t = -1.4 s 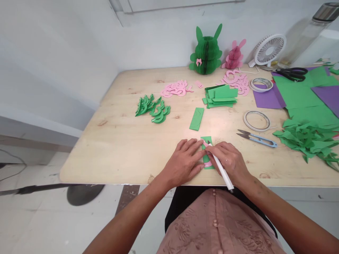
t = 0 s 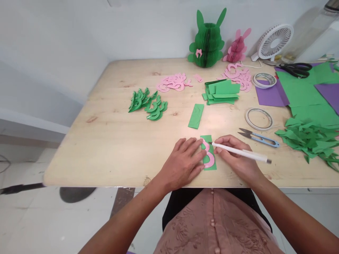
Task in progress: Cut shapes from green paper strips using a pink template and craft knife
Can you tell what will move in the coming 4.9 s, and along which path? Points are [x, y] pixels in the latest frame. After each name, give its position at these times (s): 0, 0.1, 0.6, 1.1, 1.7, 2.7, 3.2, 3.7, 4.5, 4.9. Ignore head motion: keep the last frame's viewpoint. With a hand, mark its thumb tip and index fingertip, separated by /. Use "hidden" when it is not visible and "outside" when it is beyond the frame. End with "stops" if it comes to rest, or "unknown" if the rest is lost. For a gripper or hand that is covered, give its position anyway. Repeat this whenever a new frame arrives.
white pen-shaped craft knife: [240, 152] [239, 144] [237, 146] stops
right hand: [217, 149]/[216, 145] [216, 148]/[216, 147] [215, 149]/[215, 152] stops

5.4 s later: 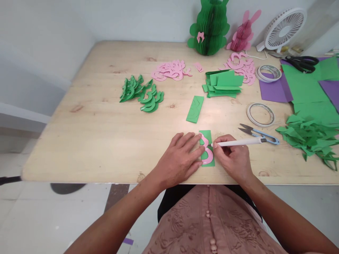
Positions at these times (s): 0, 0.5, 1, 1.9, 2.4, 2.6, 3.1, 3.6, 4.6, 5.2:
white pen-shaped craft knife: [238, 143] [236, 143] [238, 142] [236, 143] [236, 143] [237, 143] [238, 143] [239, 143] [245, 147] [239, 154]
right hand: [215, 145]/[215, 147] [213, 146]/[214, 149] [215, 144]/[215, 147] [214, 145]/[213, 149] [214, 145]/[214, 148] [215, 145]/[214, 148] [215, 144]/[215, 147] [215, 144]/[215, 147] [219, 142]/[215, 139] [220, 144]/[213, 139]

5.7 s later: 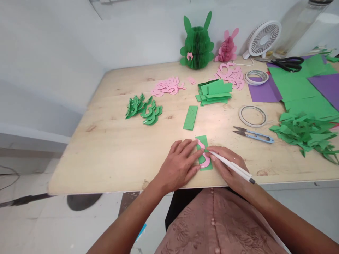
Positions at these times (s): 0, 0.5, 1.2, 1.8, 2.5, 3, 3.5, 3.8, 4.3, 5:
white pen-shaped craft knife: [231, 166] [228, 169] [225, 172] [222, 177] [223, 180] stops
left hand: [199, 165]/[204, 151] [201, 165]/[201, 153] [196, 161]/[202, 151] [194, 160]/[201, 151] [193, 160]/[200, 152] [193, 166]/[201, 156] stops
right hand: [212, 158]/[205, 150] [212, 159]/[205, 152] [211, 159]/[205, 154] [212, 163]/[202, 156] [213, 165]/[203, 157] [212, 165]/[201, 156] [212, 163]/[202, 156] stops

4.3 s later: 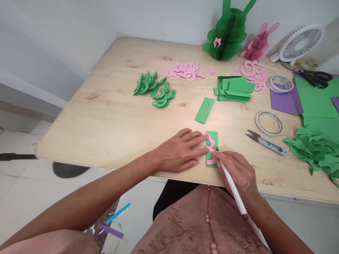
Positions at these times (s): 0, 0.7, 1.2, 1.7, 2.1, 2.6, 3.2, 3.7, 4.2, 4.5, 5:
white pen-shaped craft knife: [232, 184] [231, 184] [231, 184] [231, 183] [233, 181] [232, 181] [234, 181] [226, 177] stops
left hand: [198, 162]/[208, 151] [199, 162]/[208, 151] [204, 174]/[210, 159] [204, 174]/[209, 159] [204, 174]/[209, 160] [204, 174]/[209, 160] [205, 173]/[210, 160] [204, 173]/[209, 160] [204, 173]/[208, 160] [203, 172]/[207, 160] [203, 171]/[205, 160]
right hand: [220, 162]/[214, 154] [220, 163]/[214, 154] [220, 163]/[213, 154] [220, 163]/[213, 154] [222, 162]/[216, 152] [222, 161]/[215, 152] [223, 162]/[216, 151] [218, 162]/[209, 149] stops

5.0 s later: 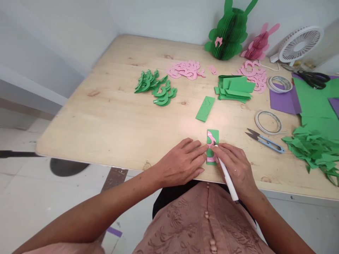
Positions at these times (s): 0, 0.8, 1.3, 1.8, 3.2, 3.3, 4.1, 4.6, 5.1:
white pen-shaped craft knife: [226, 173] [258, 160] [248, 152] [245, 151] [244, 160] stops
left hand: [203, 169]/[205, 158] [202, 168]/[214, 161] [202, 169]/[213, 162] [202, 169]/[213, 162] [206, 172]/[216, 158] stops
right hand: [218, 160]/[210, 146] [232, 151]/[226, 146] [223, 147]/[222, 151] [221, 146]/[220, 151] [221, 150]/[219, 150] stops

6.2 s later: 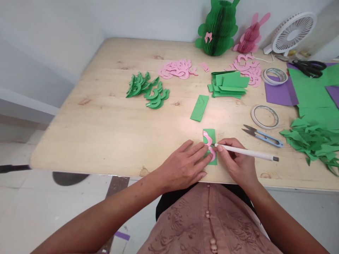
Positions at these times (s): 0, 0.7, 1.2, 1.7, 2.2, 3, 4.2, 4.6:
right hand: [219, 147]/[217, 149] [217, 146]/[216, 150] [218, 146]/[216, 150] [219, 146]/[217, 150] [218, 146]/[218, 151] [219, 148]/[219, 153] [221, 149]/[221, 155] [221, 151]/[220, 156]

